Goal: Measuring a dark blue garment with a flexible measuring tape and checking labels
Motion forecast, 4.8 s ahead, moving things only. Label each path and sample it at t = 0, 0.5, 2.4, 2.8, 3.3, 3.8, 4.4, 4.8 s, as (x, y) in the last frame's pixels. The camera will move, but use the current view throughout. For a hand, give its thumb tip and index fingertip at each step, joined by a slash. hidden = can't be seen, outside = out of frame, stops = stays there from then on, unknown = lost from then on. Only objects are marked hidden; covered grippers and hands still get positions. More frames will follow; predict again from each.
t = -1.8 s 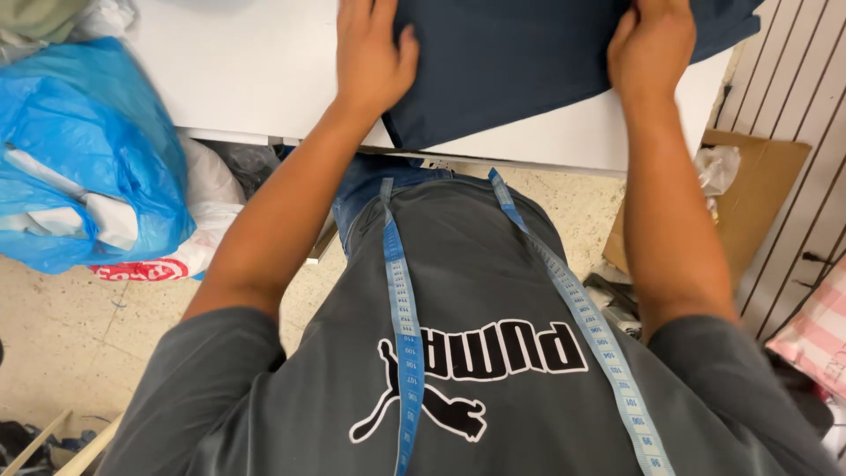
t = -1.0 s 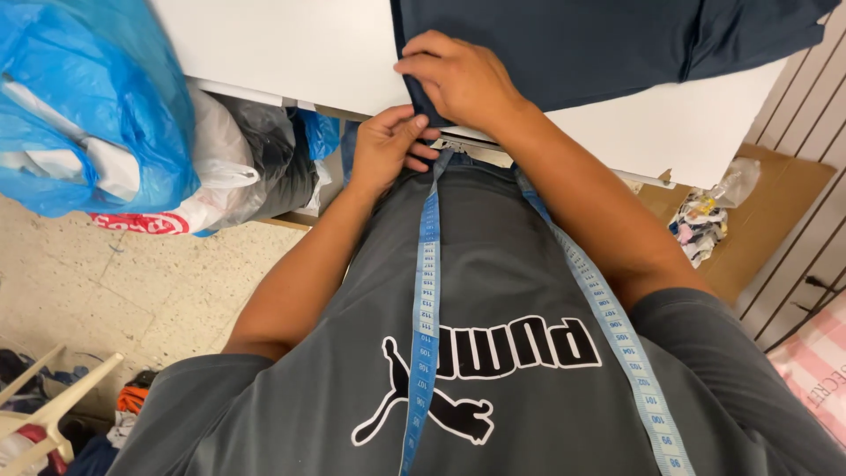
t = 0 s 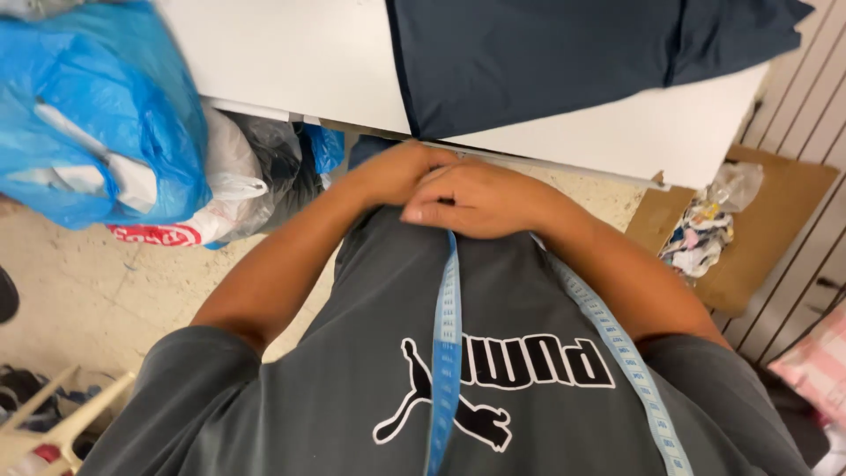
dark blue garment: (555, 50) (555, 50) hidden (521, 30) stops
blue measuring tape: (448, 297) (426, 328) (509, 268) (543, 256) (519, 254) (522, 257) (544, 260) (527, 263)
left hand: (447, 190)/(457, 184) (440, 219)/(460, 197) unknown
right hand: (421, 211)/(411, 211) (472, 206)/(483, 199) (522, 149)/(523, 129) (590, 130)/(583, 123) (526, 134)/(509, 161) (532, 148)/(537, 160) (534, 134)/(511, 160) (535, 129)/(508, 150)

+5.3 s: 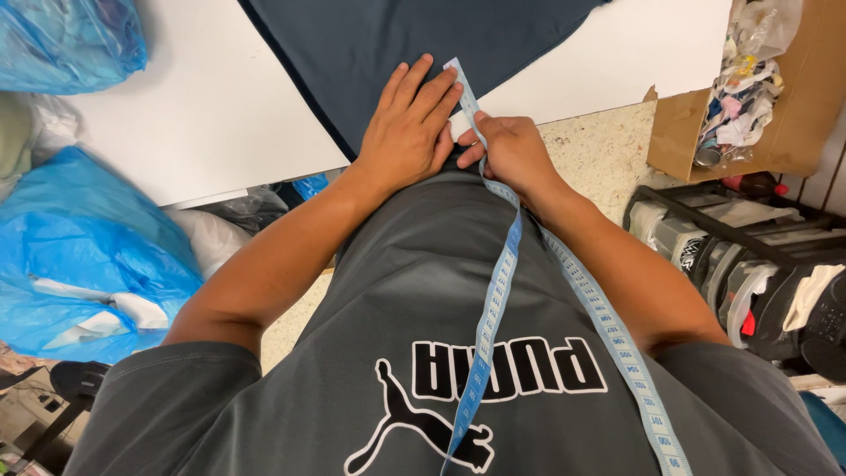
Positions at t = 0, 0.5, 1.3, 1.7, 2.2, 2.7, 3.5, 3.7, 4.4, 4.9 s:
dark blue garment: (416, 33) (416, 33) (416, 33) (416, 33) (416, 33) (416, 33) outside outside outside outside
blue measuring tape: (504, 271) (494, 269) (481, 271) (484, 272) (479, 265) (510, 273) (462, 243) stops
left hand: (447, 120)/(460, 87) (448, 122)/(460, 86) (446, 119)/(455, 84) (445, 118)/(455, 84) (445, 118)/(457, 82) (314, 134)/(278, 92) (343, 145)/(296, 103) (335, 138)/(292, 95) (406, 15)/outside outside
right hand: (477, 110)/(460, 141) (508, 137)/(498, 142) (448, 51)/(427, 54) (461, 43)/(432, 55) (489, 111)/(505, 121) (568, 127)/(598, 101) outside outside outside outside

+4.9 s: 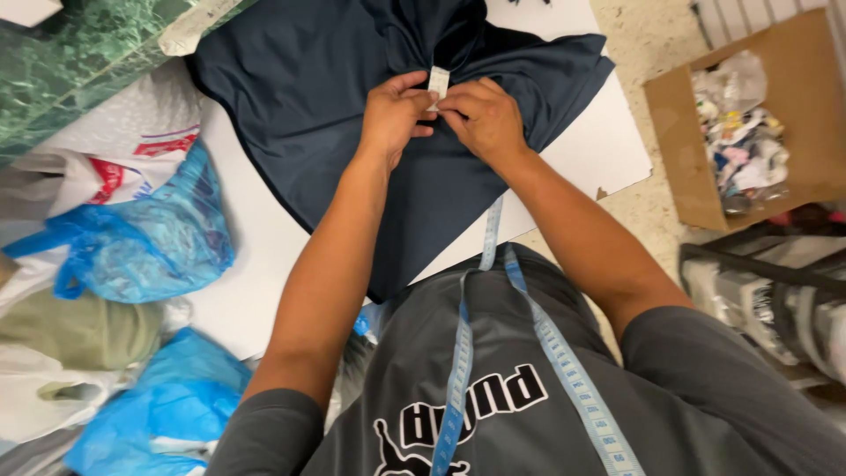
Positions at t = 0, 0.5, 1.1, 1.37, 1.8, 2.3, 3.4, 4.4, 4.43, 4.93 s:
dark blue garment: (397, 119) (400, 134) (399, 285) stops
blue measuring tape: (463, 350) (463, 350) (463, 350) (468, 363) (499, 373) (381, 429) (371, 452) (384, 462) stops
left hand: (433, 95)/(427, 75) (411, 95)/(406, 67) (404, 145)/(405, 103) (409, 300)/(422, 274) (468, 307)/(490, 289) (369, 304)/(365, 300) (380, 314)/(380, 294) (372, 320)/(377, 304) stops
right hand: (441, 106)/(440, 105) (434, 108)/(436, 102) (439, 136)/(437, 136) (472, 250)/(503, 258) (484, 263)/(470, 263) (409, 296)/(409, 314) (391, 309)/(388, 324) stops

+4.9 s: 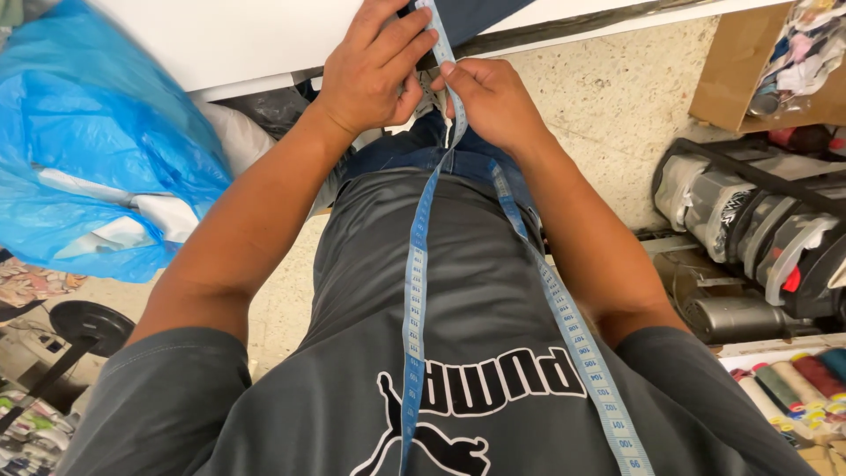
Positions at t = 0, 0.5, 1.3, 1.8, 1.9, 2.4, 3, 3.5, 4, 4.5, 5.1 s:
dark blue garment: (469, 16) (469, 16) (469, 16) (469, 16) (469, 16) (469, 16) (469, 16) outside outside outside outside
blue measuring tape: (416, 258) (417, 256) (432, 249) (449, 249) (452, 245) (445, 227) (611, 169) (605, 141) stops
left hand: (412, 67)/(433, 34) (410, 66)/(429, 34) (406, 62)/(422, 27) (411, 62)/(425, 25) (411, 64)/(425, 24) (417, 19)/(436, 3) outside outside outside outside outside
right hand: (445, 63)/(433, 94) (440, 64)/(431, 94) outside unknown

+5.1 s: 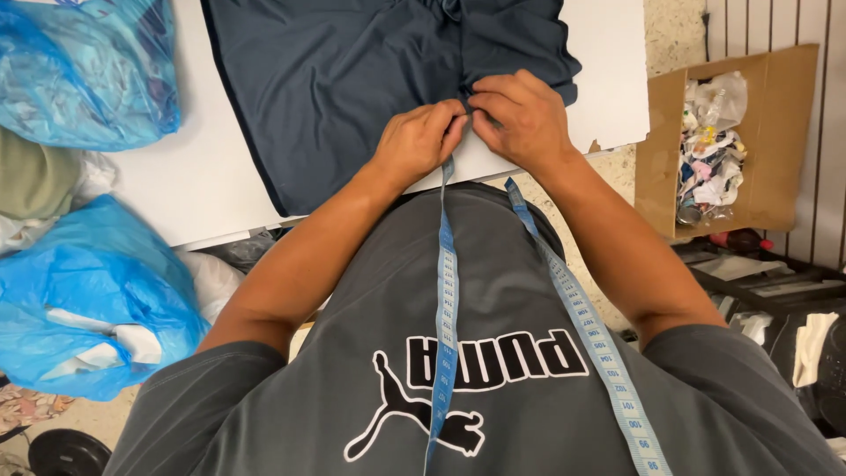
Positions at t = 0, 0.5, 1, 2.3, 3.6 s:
dark blue garment: (377, 73) (375, 69) (405, 58) (397, 84) (397, 84)
blue measuring tape: (447, 278) (447, 278) (447, 278) (447, 278) (471, 314)
left hand: (462, 121)/(456, 113) (459, 74)/(458, 43) unknown
right hand: (475, 102)/(470, 100) (488, 129)/(487, 137) (506, 127)/(497, 122) (531, 157)/(532, 130) (493, 135)/(492, 165)

